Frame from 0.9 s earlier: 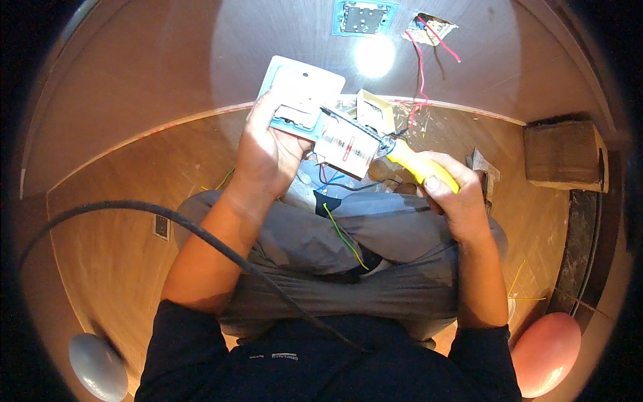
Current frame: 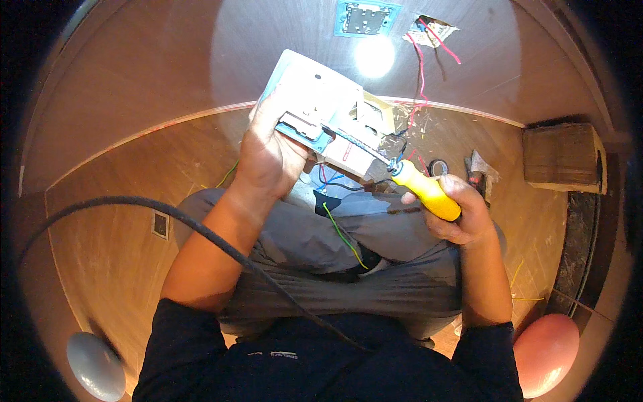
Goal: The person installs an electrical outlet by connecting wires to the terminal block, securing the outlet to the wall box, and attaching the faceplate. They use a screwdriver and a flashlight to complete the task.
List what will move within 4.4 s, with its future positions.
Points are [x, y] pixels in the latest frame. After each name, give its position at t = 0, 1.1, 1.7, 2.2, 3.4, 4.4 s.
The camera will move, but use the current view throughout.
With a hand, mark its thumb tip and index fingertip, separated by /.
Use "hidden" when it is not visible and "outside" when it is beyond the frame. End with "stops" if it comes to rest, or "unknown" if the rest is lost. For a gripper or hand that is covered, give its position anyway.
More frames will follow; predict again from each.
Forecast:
yellow-handled screwdriver: [404, 173] [391, 169] [408, 141] stops
left hand: [270, 88]/[300, 74] [277, 89]/[306, 83] [278, 93]/[302, 79] [283, 93]/[307, 80] [279, 92]/[304, 80] [278, 91]/[304, 78]
right hand: [446, 178]/[406, 199] [413, 193]/[414, 173] [464, 145]/[443, 136] [458, 147]/[438, 134] [464, 148]/[445, 130] [461, 147]/[440, 133]

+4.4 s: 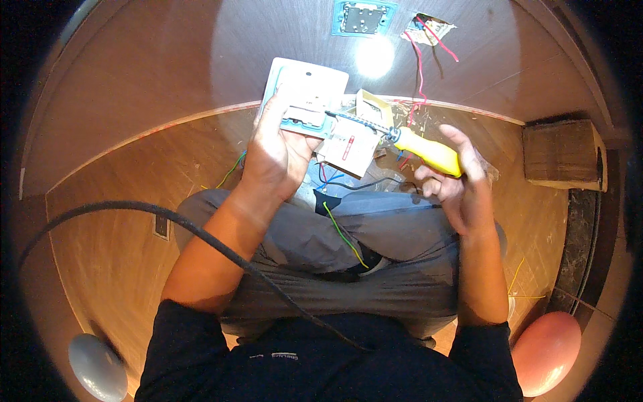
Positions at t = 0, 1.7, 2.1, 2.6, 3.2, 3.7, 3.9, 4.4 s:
white and blue electrical outlet: [304, 102] [304, 101] [304, 103] [308, 102] [305, 102] [345, 133] [340, 146] [341, 177]
yellow-handled screwdriver: [404, 139] [405, 148] [404, 145] [413, 144] [399, 140] [491, 150] [464, 169] [444, 175]
left hand: [277, 91]/[302, 77] [259, 85]/[299, 73] [260, 84]/[301, 74] [262, 87]/[302, 76] [265, 83]/[302, 78] [333, 132]/[326, 113] [330, 149]/[327, 125] [330, 180]/[324, 161]
right hand: [460, 144]/[439, 131] [442, 152]/[422, 152] [447, 153]/[435, 148] [465, 146]/[448, 131] [441, 153]/[426, 145] [508, 167]/[498, 158] [468, 185]/[466, 175] [468, 189]/[473, 180]

